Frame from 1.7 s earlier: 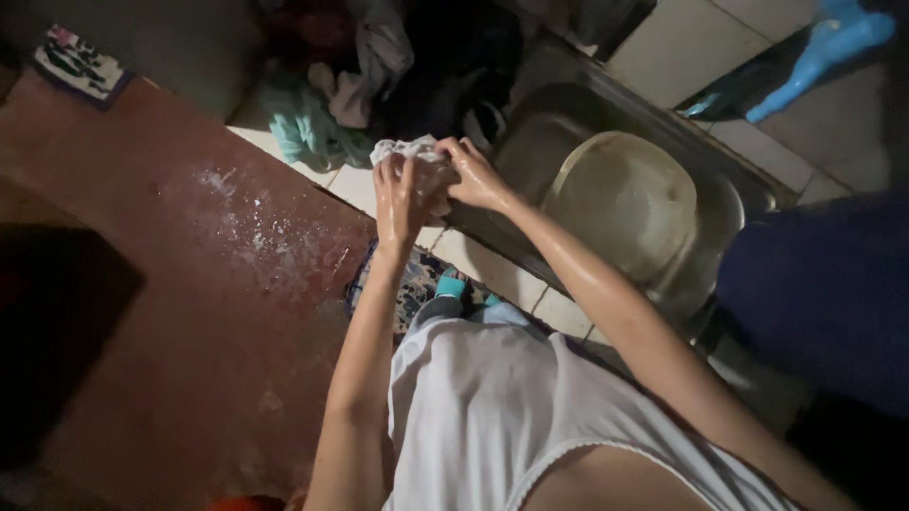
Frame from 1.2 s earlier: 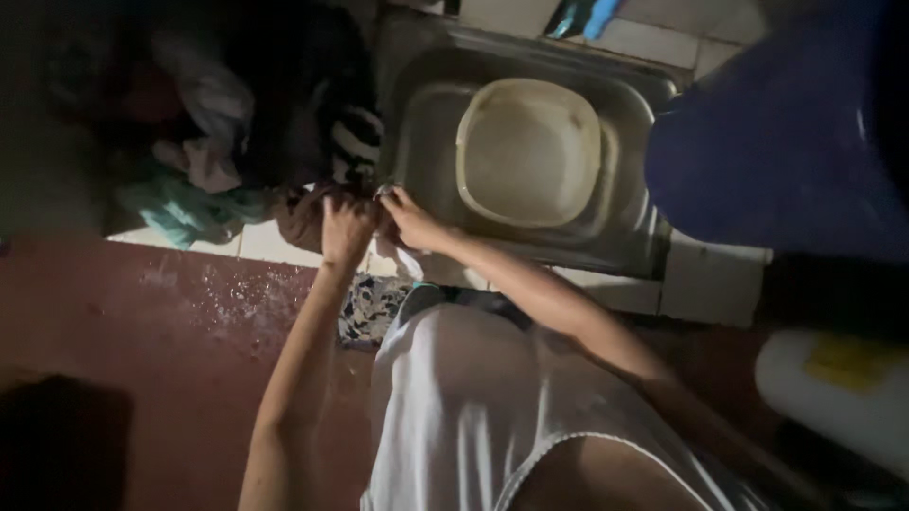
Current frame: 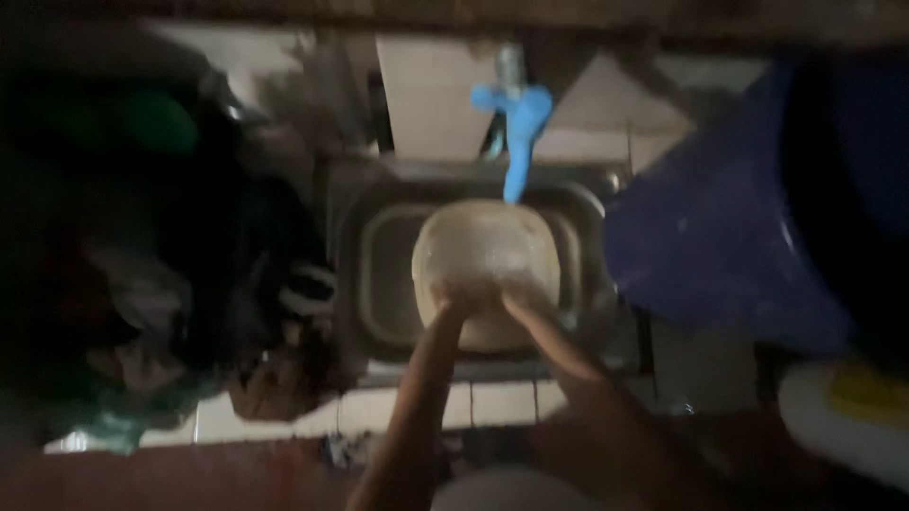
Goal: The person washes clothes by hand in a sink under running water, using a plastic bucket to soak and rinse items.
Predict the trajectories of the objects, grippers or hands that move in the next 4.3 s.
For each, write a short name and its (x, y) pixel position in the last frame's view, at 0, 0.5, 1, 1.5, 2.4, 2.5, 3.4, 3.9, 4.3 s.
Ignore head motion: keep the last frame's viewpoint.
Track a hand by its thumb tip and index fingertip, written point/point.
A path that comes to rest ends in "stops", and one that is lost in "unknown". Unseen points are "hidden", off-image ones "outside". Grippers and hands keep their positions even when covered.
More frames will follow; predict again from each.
white cloth: (483, 263) (505, 317) (504, 321) (493, 257) (505, 284) (493, 293) (501, 257) (474, 302) (509, 298)
left hand: (482, 310)/(474, 292) (525, 258)/(519, 242) (520, 259)/(514, 232) (496, 284)/(492, 268) (478, 313)/(475, 295) (477, 313)/(470, 292) (488, 267)/(487, 246) (457, 275)/(477, 259) (500, 284)/(493, 250)
right hand: (497, 274)/(499, 271) (558, 228)/(560, 231) (520, 255)/(517, 242) (496, 280)/(492, 274) (482, 281)/(484, 284) (479, 301)/(478, 298) (524, 251)/(507, 254) (481, 274)/(488, 259) (518, 232)/(502, 233)

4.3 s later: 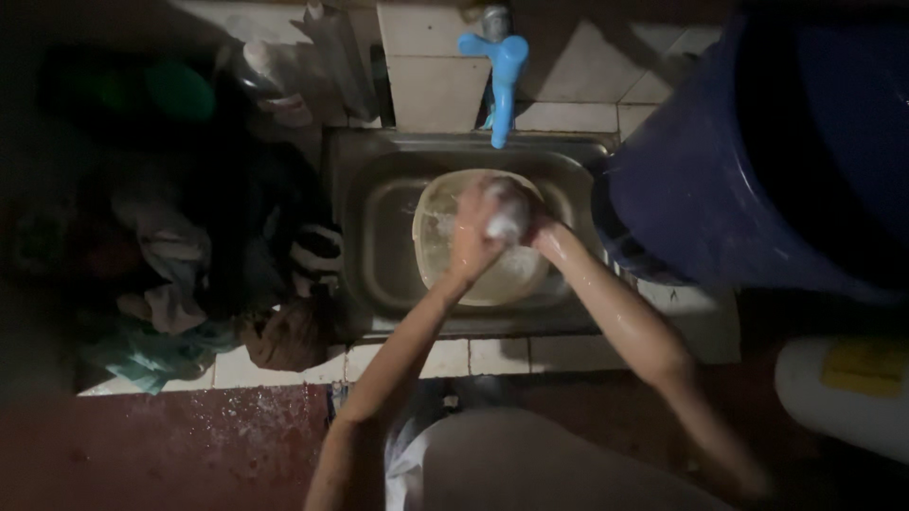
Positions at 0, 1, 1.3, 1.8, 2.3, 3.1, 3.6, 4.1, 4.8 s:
white cloth: (504, 216) (488, 216) (799, 148) hidden hidden hidden hidden hidden hidden
black garment: (256, 244) (256, 244) (256, 244) (256, 244) (256, 244) (494, 138) (468, 218) (464, 221) (481, 219)
left hand: (495, 216)/(489, 179) (524, 273)/(544, 262) (703, 150)/(807, 128) (660, 152)/(671, 138) (289, 284)/(240, 265) (431, 201)/(416, 174) (477, 236)/(450, 206) (466, 238)/(451, 212) (472, 210)/(468, 187)
right hand: (513, 177)/(497, 180) (472, 211)/(484, 219) outside/(894, 86) (699, 99)/(713, 100) (279, 274)/(244, 245) (561, 112)/(513, 77) (503, 223)/(503, 193) (467, 243)/(473, 220) (492, 221)/(490, 196)

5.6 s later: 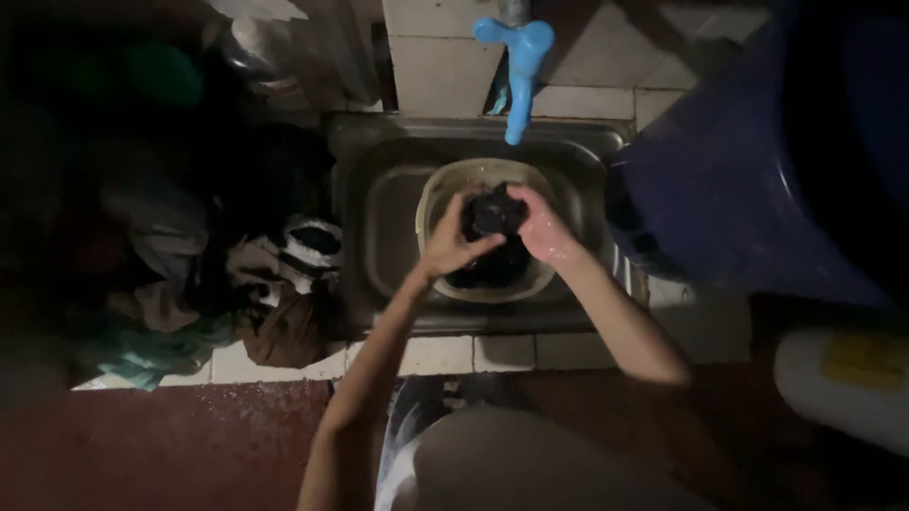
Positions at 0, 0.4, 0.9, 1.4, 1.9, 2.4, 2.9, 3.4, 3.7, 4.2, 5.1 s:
black garment: (490, 234) (575, 172) (502, 212) (498, 226) (521, 217) (509, 257) (506, 262) outside hidden hidden hidden
brown garment: (286, 334) (286, 334) (286, 334) (286, 334) (286, 334) (286, 334) (286, 334) (286, 334) (286, 334) (286, 334) (479, 215)
left hand: (501, 243)/(488, 198) (504, 217)/(491, 195) (470, 215)/(491, 206) (449, 203)/(509, 205) (527, 226)/(513, 165) (550, 285)/(578, 278) (537, 295)/(581, 296) (905, 182)/outside (800, 193)/(827, 163) (313, 279)/(296, 268) (456, 211)/(448, 200)
right hand: (505, 201)/(502, 207) (677, 156)/(659, 137) (539, 216)/(506, 211) (494, 233)/(509, 213) (543, 178)/(516, 181) (472, 227)/(492, 226) (502, 203)/(512, 211) outside (855, 167)/(856, 166) (320, 265)/(304, 249) (500, 173)/(510, 185)

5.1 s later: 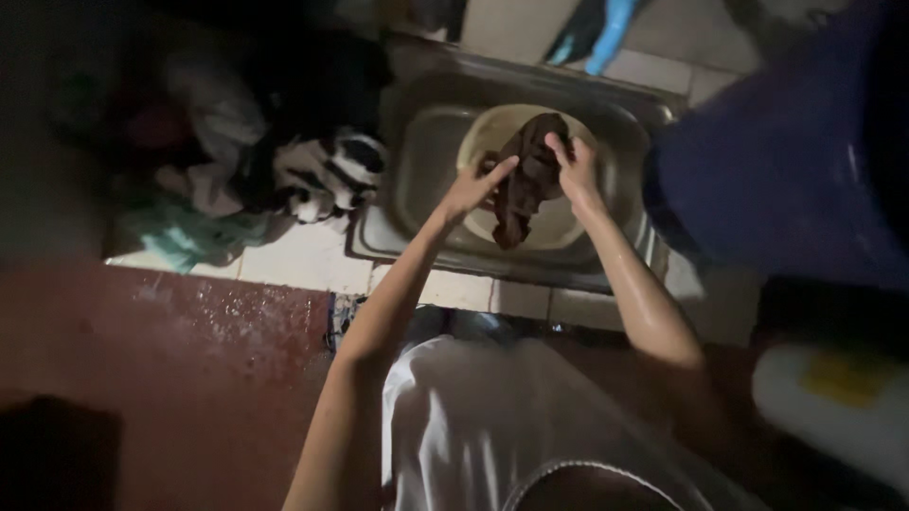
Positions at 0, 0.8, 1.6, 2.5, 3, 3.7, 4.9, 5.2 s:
brown garment: (525, 173) (531, 180) (528, 157) (622, 75) (565, 152) (541, 144) (519, 183) (784, 110)
left hand: (509, 161)/(497, 154) (528, 210)/(524, 172) (510, 165)/(500, 142) (583, 144)/(569, 109) (530, 154)/(543, 152) (522, 122)/(528, 102) (535, 225)/(564, 217) (644, 176)/(730, 168)
right hand: (553, 139)/(556, 155) (535, 184)/(538, 184) (546, 167)/(540, 156) (648, 77)/(662, 51) (571, 175)/(543, 164) (578, 158)/(568, 138) (490, 164)/(499, 146) (755, 115)/(819, 76)

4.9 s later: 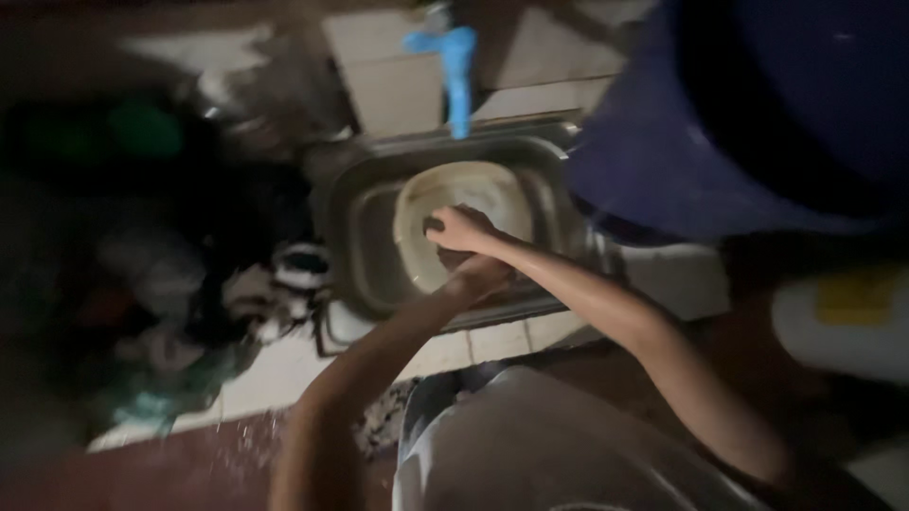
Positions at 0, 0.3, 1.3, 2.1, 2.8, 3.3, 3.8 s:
brown garment: (457, 244) (595, 141) hidden hidden hidden hidden hidden
pale blue garment: (153, 273) (153, 273) (153, 273) (146, 241) (474, 222) (473, 210) (481, 206)
left hand: (491, 273)/(515, 257) (545, 213)/(607, 188) (291, 238)/(278, 226) (47, 223)/(59, 211) (452, 216)/(453, 199) (466, 227)/(449, 194) (474, 218)/(459, 205)
right hand: (432, 233)/(436, 214) (614, 134)/(650, 89) (352, 221)/(349, 218) (247, 216)/(234, 185) (513, 194)/(515, 175) (484, 254)/(472, 237) (480, 198)/(474, 200)

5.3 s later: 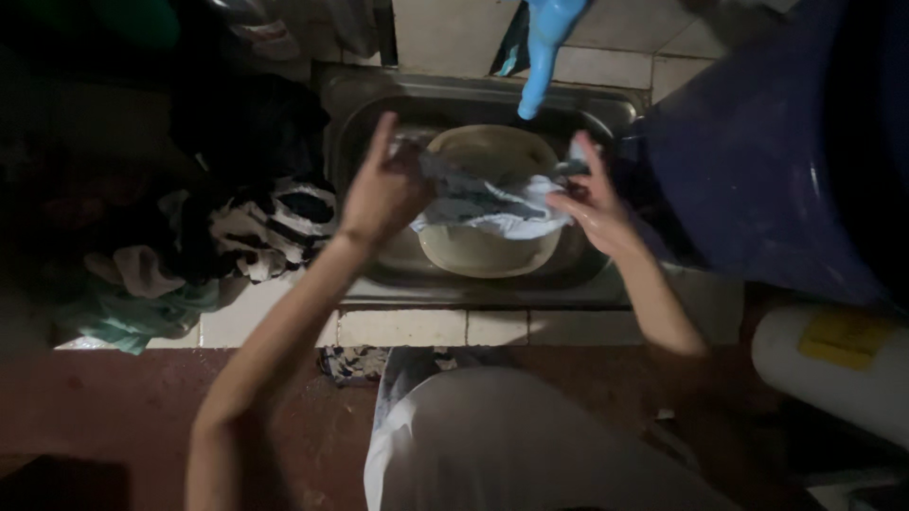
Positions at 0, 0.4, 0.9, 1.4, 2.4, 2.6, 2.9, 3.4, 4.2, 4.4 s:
pale blue garment: (486, 202) (486, 179) (491, 190) (487, 224) (485, 195) (473, 206) (500, 182) (482, 183) (477, 173) (473, 199)
left hand: (437, 193)/(424, 168) (444, 172)/(454, 181) (486, 196)/(470, 178) (423, 222)/(424, 193) (451, 225)/(443, 192) (453, 233)/(447, 192) (454, 226)/(445, 187) (475, 229)/(474, 179) (470, 213)/(451, 190) (481, 195)/(479, 166)
right hand: (554, 202)/(579, 143) (485, 188)/(483, 181) (485, 184)/(488, 184) (536, 210)/(564, 189) (499, 203)/(499, 197) (504, 192)/(501, 188) (455, 177)/(449, 175) (490, 204)/(490, 185) (480, 205)/(474, 174) (499, 202)/(498, 163)

